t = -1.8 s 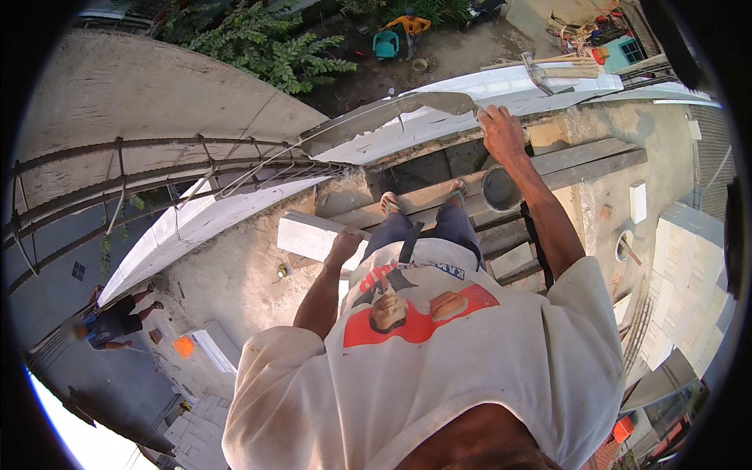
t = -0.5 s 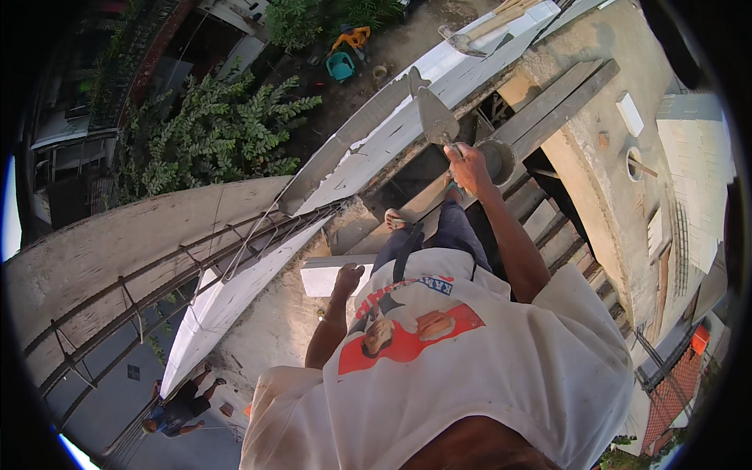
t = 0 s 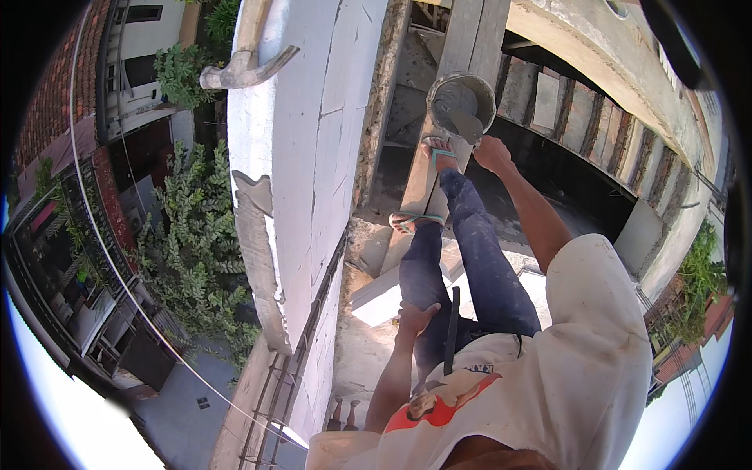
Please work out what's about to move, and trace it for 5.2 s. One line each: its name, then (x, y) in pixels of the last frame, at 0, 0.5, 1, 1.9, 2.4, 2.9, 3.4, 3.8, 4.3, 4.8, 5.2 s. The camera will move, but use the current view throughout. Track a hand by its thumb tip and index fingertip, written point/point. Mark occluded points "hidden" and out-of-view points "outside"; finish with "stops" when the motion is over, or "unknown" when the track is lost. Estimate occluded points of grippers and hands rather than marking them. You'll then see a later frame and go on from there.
metal mason's trowel: (461, 126) (458, 114) (451, 135) (353, 128) (470, 110) hidden hidden hidden hidden hidden hidden
long white concrete block: (380, 307) (380, 307) (380, 307) (380, 307) (380, 307) (380, 307) (380, 307) (402, 303) (385, 313) (383, 323) (353, 391)
left hand: (438, 306)/(401, 303) (439, 305)/(394, 302) (432, 298)/(393, 291) (418, 303)/(401, 293) (434, 299)/(411, 295) (441, 274)/(436, 281) (444, 269)/(456, 266) (428, 276)/(442, 268) (414, 273)/(408, 244) (420, 251)/(413, 213) (388, 304)/(395, 262)
right hand: (477, 149)/(482, 147) (466, 134)/(468, 132) (475, 159)/(474, 148) (405, 172)/(386, 155) (471, 130)/(473, 134) (436, 185)/(433, 160) (406, 230)/(393, 207) (405, 269)/(394, 247) (392, 270)/(370, 265) (410, 264)/(365, 262) (464, 286)/(369, 292)

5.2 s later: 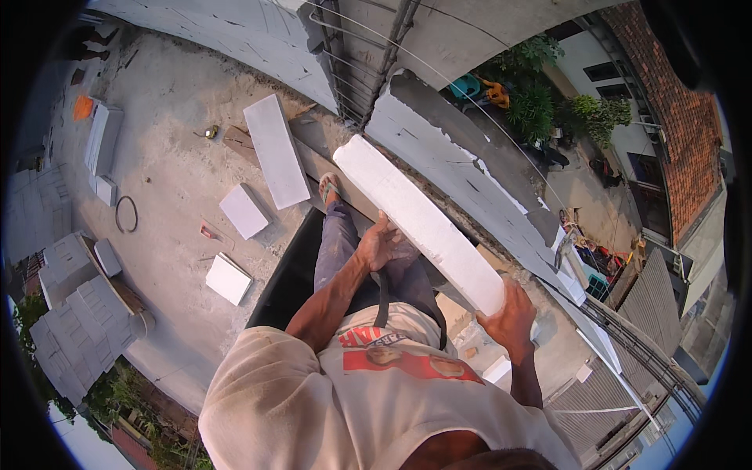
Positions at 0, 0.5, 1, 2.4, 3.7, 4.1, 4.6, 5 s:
long white concrete block: (421, 221) (482, 188) (497, 170) (513, 163) (550, 188) (541, 178) (516, 164) (492, 144)
wooden-handled claw hammer: (559, 249) (559, 249) (559, 249) (559, 249) (559, 249) (563, 270) (526, 287) (557, 204)
left hand: (381, 210)/(406, 222) (416, 162)/(434, 173) (441, 132)/(457, 146) (436, 119)/(432, 136) (454, 121)/(478, 95) (451, 77)/(470, 62) (495, 102)/(481, 92) (498, 117)/(484, 106)
right hand: (481, 313)/(505, 277) (525, 286)/(556, 253) (549, 259)/(580, 222) (554, 220)/(580, 187) (561, 266)/(573, 253) (556, 286)/(563, 285) (509, 317)/(506, 314) (542, 258)/(560, 232)

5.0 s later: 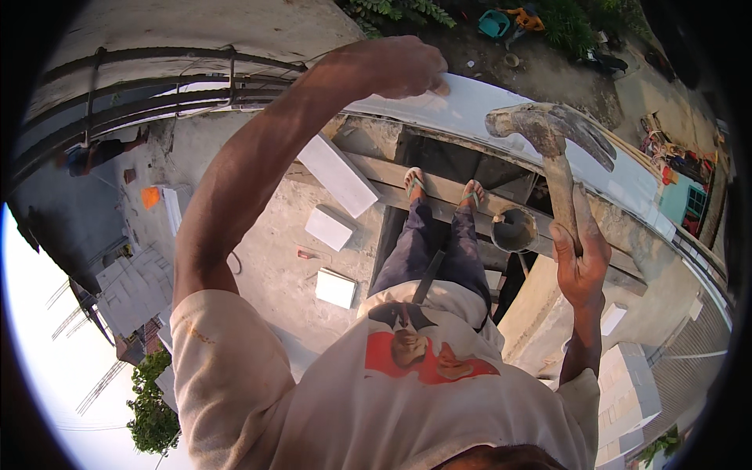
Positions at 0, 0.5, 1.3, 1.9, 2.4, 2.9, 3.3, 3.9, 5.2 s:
long white concrete block: (476, 108) (479, 113) (534, 139) (532, 137) (530, 135) (527, 136) (519, 135) (496, 117) (568, 106)
wooden-handled claw hammer: (556, 159) (446, 125) (693, 229) (698, 260) (690, 231) (661, 226) (657, 230) (623, 225) (519, 295)
left hand: (444, 90)/(432, 82) (446, 87)/(437, 79) (543, 149)/(553, 114) (544, 155)/(549, 116) (543, 152)/(553, 122) (541, 153)/(555, 123) (539, 149)/(551, 119) (548, 140)/(553, 119) (409, 239)/(404, 216)
right hand: (555, 231)/(571, 193) (556, 211)/(564, 174) (617, 268)/(644, 249) (617, 267)/(642, 248) (623, 262)/(649, 242) (612, 267)/(634, 245) (611, 261)/(635, 239) (610, 254)/(625, 228) (508, 287)/(507, 290)

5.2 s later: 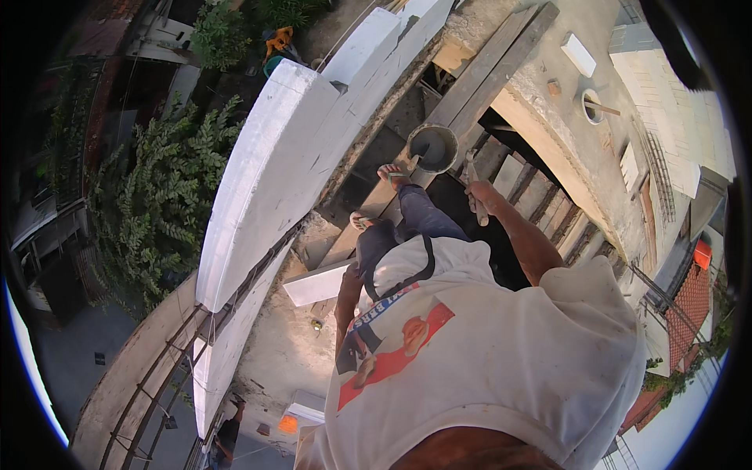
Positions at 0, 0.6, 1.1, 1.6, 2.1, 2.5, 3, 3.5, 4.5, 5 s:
wooden-handled claw hammer: (474, 182) (455, 223) (480, 123) (466, 103) (466, 103) (466, 103) (466, 103) (466, 103) hidden hidden
left hand: (369, 269)/(355, 261) (367, 271)/(355, 256) (374, 264)/(342, 245) (369, 259)/(344, 242) (344, 239)/(337, 232) (337, 221)/(335, 215) (360, 195)/(352, 187) (390, 123)/(384, 123) (441, 88)/(436, 87) (492, 34)/(490, 33)
right hand: (465, 189)/(468, 191) (454, 229)/(456, 231) (472, 129)/(472, 128) (448, 132)/(458, 128) (424, 279)/(425, 275) (394, 286)/(394, 286) (421, 259)/(419, 264) (448, 262)/(451, 258) (547, 185)/(539, 185) (578, 145)/(575, 145)

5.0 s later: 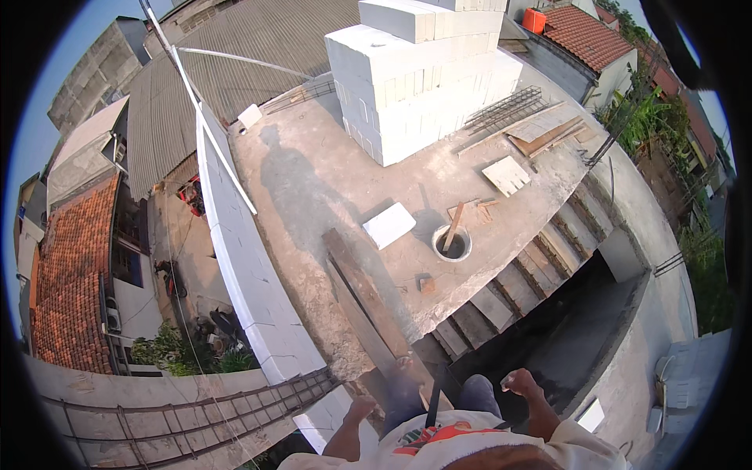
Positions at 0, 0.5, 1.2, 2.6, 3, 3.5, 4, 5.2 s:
reddish-brown plywood panel: (550, 136) (550, 136) (550, 136) (550, 136) (550, 136) (550, 136) (550, 136) (591, 113)
left hand: (372, 408)/(370, 407) (367, 310)/(366, 311) (416, 164)/(412, 179) (512, 130)/(510, 134) (529, 131)/(527, 132) (544, 139)/(543, 141) (545, 145)/(545, 154) (536, 135)/(537, 145)
right hand: (504, 386)/(502, 384) (459, 369)/(459, 371) (480, 196)/(483, 203) (518, 191)/(516, 197) (602, 167)/(602, 175) (586, 163)/(587, 166) (567, 148)/(566, 154) (604, 125)/(604, 130)

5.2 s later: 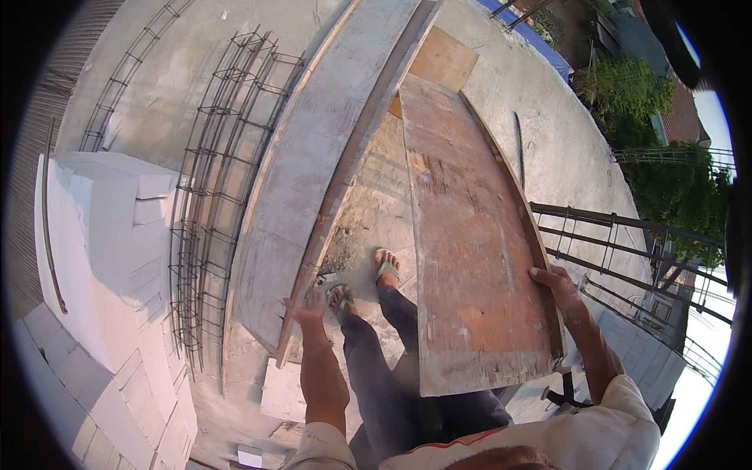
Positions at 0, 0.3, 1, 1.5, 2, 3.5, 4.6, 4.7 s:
reddish-brown plywood panel: (476, 247) (468, 257) outside (176, 469) outside outside outside outside
long grey formwork board: (315, 159) (283, 378) (283, 378) (283, 378) hidden hidden hidden hidden
left hand: (286, 296)/(305, 291) (338, 347)/(338, 346) outside outside outside outside outside outside
right hand: (534, 263)/(524, 268) (541, 256)/(529, 256) (280, 454)/(295, 414) outside outside outside outside outside

